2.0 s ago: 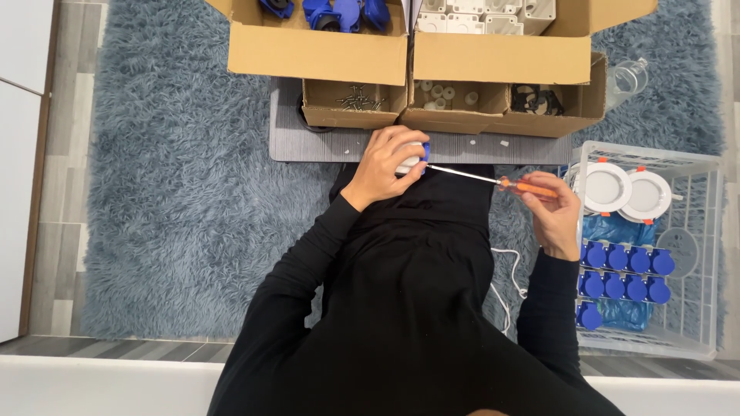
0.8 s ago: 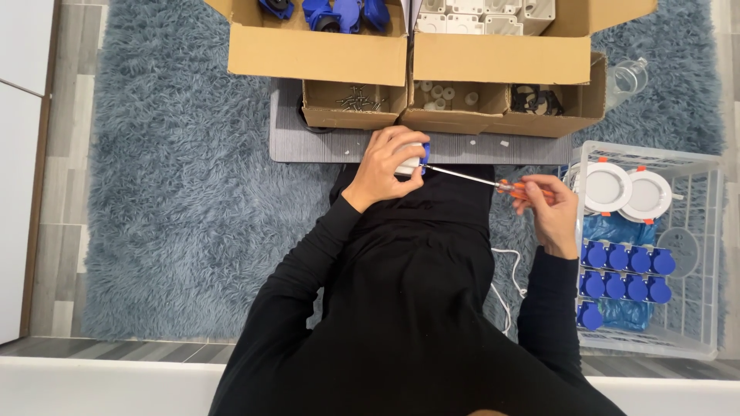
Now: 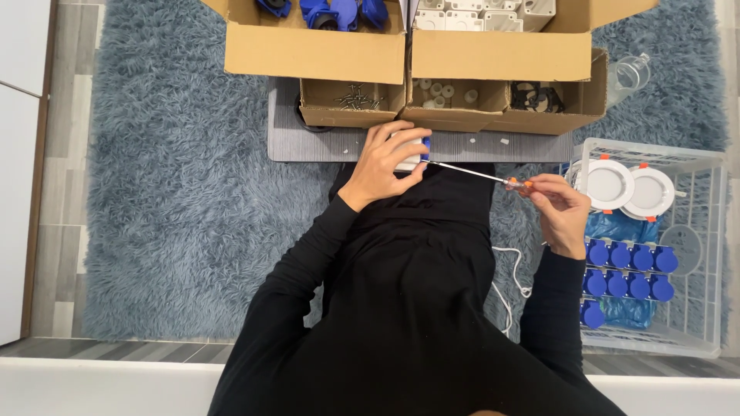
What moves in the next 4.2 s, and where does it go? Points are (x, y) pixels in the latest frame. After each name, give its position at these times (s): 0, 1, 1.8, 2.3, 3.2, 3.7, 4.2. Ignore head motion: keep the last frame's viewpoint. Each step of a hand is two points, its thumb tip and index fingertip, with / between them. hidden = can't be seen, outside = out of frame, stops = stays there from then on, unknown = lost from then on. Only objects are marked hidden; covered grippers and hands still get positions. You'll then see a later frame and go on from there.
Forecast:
orange-handled screwdriver: (509, 181) (520, 180) (515, 177) (510, 183) (510, 183) (509, 184) (496, 190)
left hand: (425, 162)/(428, 152) (377, 107)/(372, 109) (431, 170)/(431, 136) (430, 167)/(425, 160) (427, 167)/(430, 158) stops
right hand: (532, 192)/(537, 183) (542, 197)/(548, 184) (558, 186)/(551, 176) (555, 187)/(548, 179) (551, 183)/(539, 180) (549, 182)/(535, 183) (533, 184)/(521, 185)

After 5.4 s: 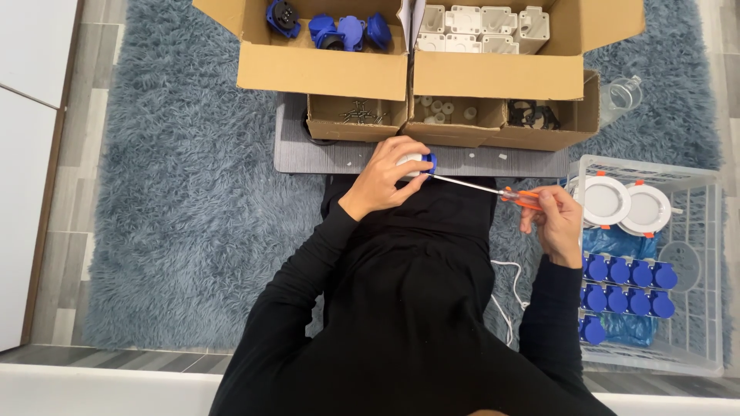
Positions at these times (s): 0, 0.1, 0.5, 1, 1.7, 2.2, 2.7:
right hand: (546, 192)/(532, 190) (544, 191)/(530, 190) (533, 195)/(530, 184) (525, 199)/(532, 182) (525, 197)/(521, 183) (522, 202)/(527, 191) (527, 198)/(530, 184)

